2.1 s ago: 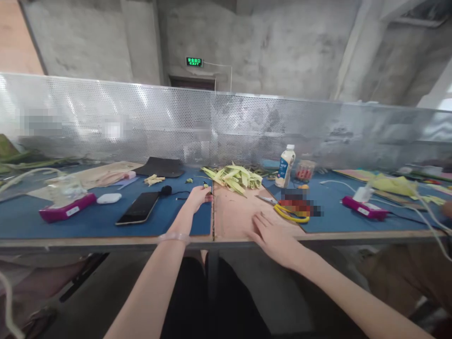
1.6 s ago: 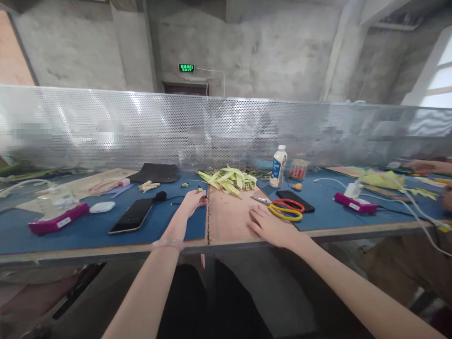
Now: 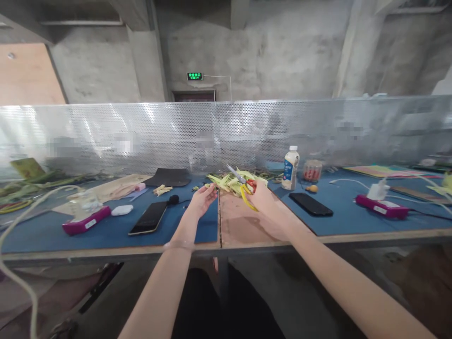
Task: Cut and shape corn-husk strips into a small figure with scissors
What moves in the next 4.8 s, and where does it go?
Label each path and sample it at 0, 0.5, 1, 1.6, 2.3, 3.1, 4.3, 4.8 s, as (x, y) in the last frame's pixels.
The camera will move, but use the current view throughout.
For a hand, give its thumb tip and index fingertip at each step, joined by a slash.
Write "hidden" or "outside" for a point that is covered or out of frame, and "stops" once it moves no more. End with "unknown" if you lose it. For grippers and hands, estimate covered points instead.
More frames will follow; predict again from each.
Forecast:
scissors with red and yellow handles: (245, 186) (249, 213) (260, 236) (270, 247) (266, 248) stops
small green corn-husk figure with black ties: (208, 186) (207, 178) (230, 162) (248, 158) (248, 158) (251, 160) (261, 165) (262, 166)
left hand: (211, 185)/(215, 185) (208, 179)/(208, 179) (233, 166)/(231, 159) (258, 162)/(242, 164) (262, 166)/(240, 166) (264, 170)/(243, 169) (277, 176)/(252, 171) (277, 180)/(253, 173)
right hand: (240, 189)/(245, 185) (241, 206)/(241, 221) (248, 232)/(247, 234) (252, 247)/(251, 246) (251, 249)/(249, 249) (248, 250)/(248, 251) (247, 251)/(251, 253) (248, 251)/(253, 253)

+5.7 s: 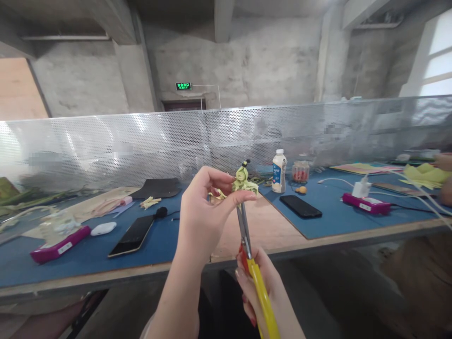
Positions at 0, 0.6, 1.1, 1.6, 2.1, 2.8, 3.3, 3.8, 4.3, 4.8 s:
scissors with red and yellow handles: (251, 262) (250, 263) (248, 266) (249, 267) (249, 261) (248, 259) (261, 237) stops
small green corn-husk figure with black ties: (242, 178) (239, 178) (233, 177) (230, 177) (232, 178) (226, 178) (211, 180) stops
left hand: (255, 193)/(232, 186) (253, 193)/(230, 185) (244, 188)/(224, 184) (240, 186)/(222, 182) (242, 182)/(225, 183) (230, 181)/(219, 183) (218, 180)/(217, 178) (216, 182)/(215, 180) stops
right hand: (230, 267)/(240, 266) (235, 263)/(241, 266) (231, 266)/(238, 270) (230, 266)/(238, 272) (230, 265)/(238, 267) (235, 258)/(245, 258) (259, 247)/(272, 233) (258, 246)/(269, 231) stops

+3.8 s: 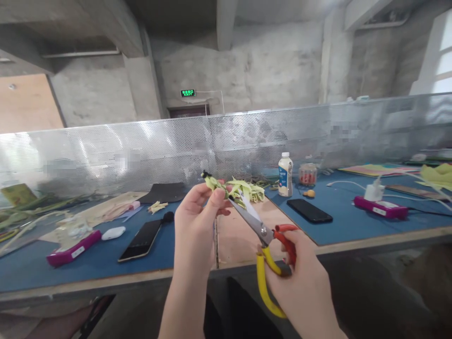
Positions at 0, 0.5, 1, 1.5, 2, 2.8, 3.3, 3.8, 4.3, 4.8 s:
scissors with red and yellow handles: (267, 241) (267, 241) (267, 241) (268, 241) (269, 239) (268, 240) (268, 239) (316, 237) (300, 245) (284, 269)
small green corn-husk figure with black ties: (215, 185) (215, 186) (215, 186) (217, 186) (217, 187) (221, 188) (226, 186) (216, 184) (222, 194) (231, 205)
left hand: (224, 187)/(222, 186) (223, 188)/(223, 186) (225, 188)/(223, 189) (225, 188)/(223, 190) (224, 189)/(220, 194) (227, 191)/(224, 198) (233, 188)/(231, 196) (218, 184)/(220, 184) (221, 192)/(226, 187) (233, 204)/(239, 196)
right hand: (267, 252)/(278, 237) (267, 253)/(277, 236) (268, 252)/(277, 236) (268, 252)/(278, 238) (269, 249)/(278, 236) (268, 248)/(275, 236) (268, 248)/(276, 238) (313, 224)/(308, 237) (281, 244)/(290, 250) (278, 269)/(286, 260)

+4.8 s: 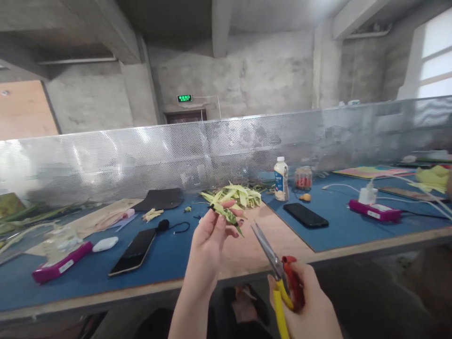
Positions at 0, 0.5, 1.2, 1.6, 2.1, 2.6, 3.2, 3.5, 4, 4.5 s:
scissors with red and yellow handles: (280, 277) (282, 265) (278, 257) (276, 264) (272, 264) (271, 265) stops
small green corn-husk figure with black ties: (225, 213) (222, 206) (205, 208) (207, 212) (211, 214) (213, 215) (217, 215) (219, 215) (221, 214) (223, 214)
left hand: (227, 212)/(233, 203) (222, 207)/(206, 191) (209, 211)/(204, 196) (214, 219)/(208, 206) (217, 222)/(214, 209) (220, 224)/(217, 211) (225, 224)/(224, 212) (227, 224)/(226, 212) (228, 223)/(225, 211) (231, 222)/(230, 210)
right hand: (274, 277)/(282, 267) (276, 273)/(283, 260) (270, 263)/(278, 249) (273, 273)/(281, 257) (270, 275)/(276, 257) (272, 274)/(275, 256) (268, 273)/(271, 255) stops

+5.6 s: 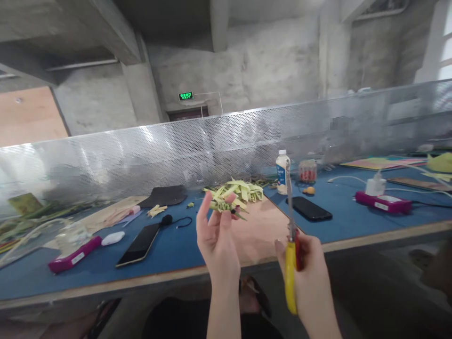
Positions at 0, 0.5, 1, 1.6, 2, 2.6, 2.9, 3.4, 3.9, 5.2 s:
scissors with red and yellow handles: (292, 241) (264, 255) (265, 256) (262, 257) (262, 257) (262, 256) (263, 255) (264, 255) (266, 253) (268, 256)
small green corn-husk figure with black ties: (221, 205) (210, 210) (211, 212) (211, 211) (211, 212) (211, 212) (213, 212) (214, 212) (221, 210) (207, 214)
left hand: (226, 212)/(207, 195) (213, 213)/(182, 200) (217, 214)/(190, 198) (217, 213)/(196, 197) (218, 213)/(197, 197) (219, 213)/(199, 197) (220, 212)/(202, 196) (222, 213)/(204, 197) (226, 211)/(208, 195) (212, 215)/(213, 212)
right hand: (276, 243)/(288, 241) (263, 261)/(269, 247) (266, 264)/(270, 249) (263, 265)/(266, 250) (261, 264)/(266, 251) (262, 266)/(265, 252) (260, 262)/(265, 251) (261, 263)/(266, 252) (261, 262)/(267, 251) (258, 258)/(267, 255)

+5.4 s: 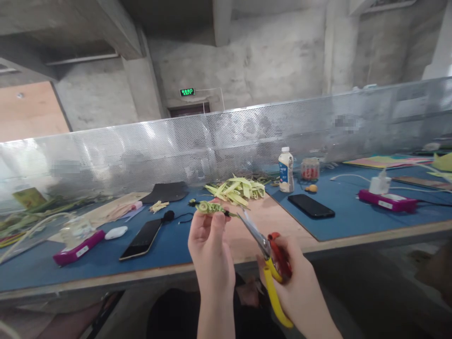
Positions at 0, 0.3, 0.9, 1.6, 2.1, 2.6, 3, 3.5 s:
right hand: (262, 258)/(269, 249) (265, 261)/(272, 245) (268, 264)/(271, 245) stops

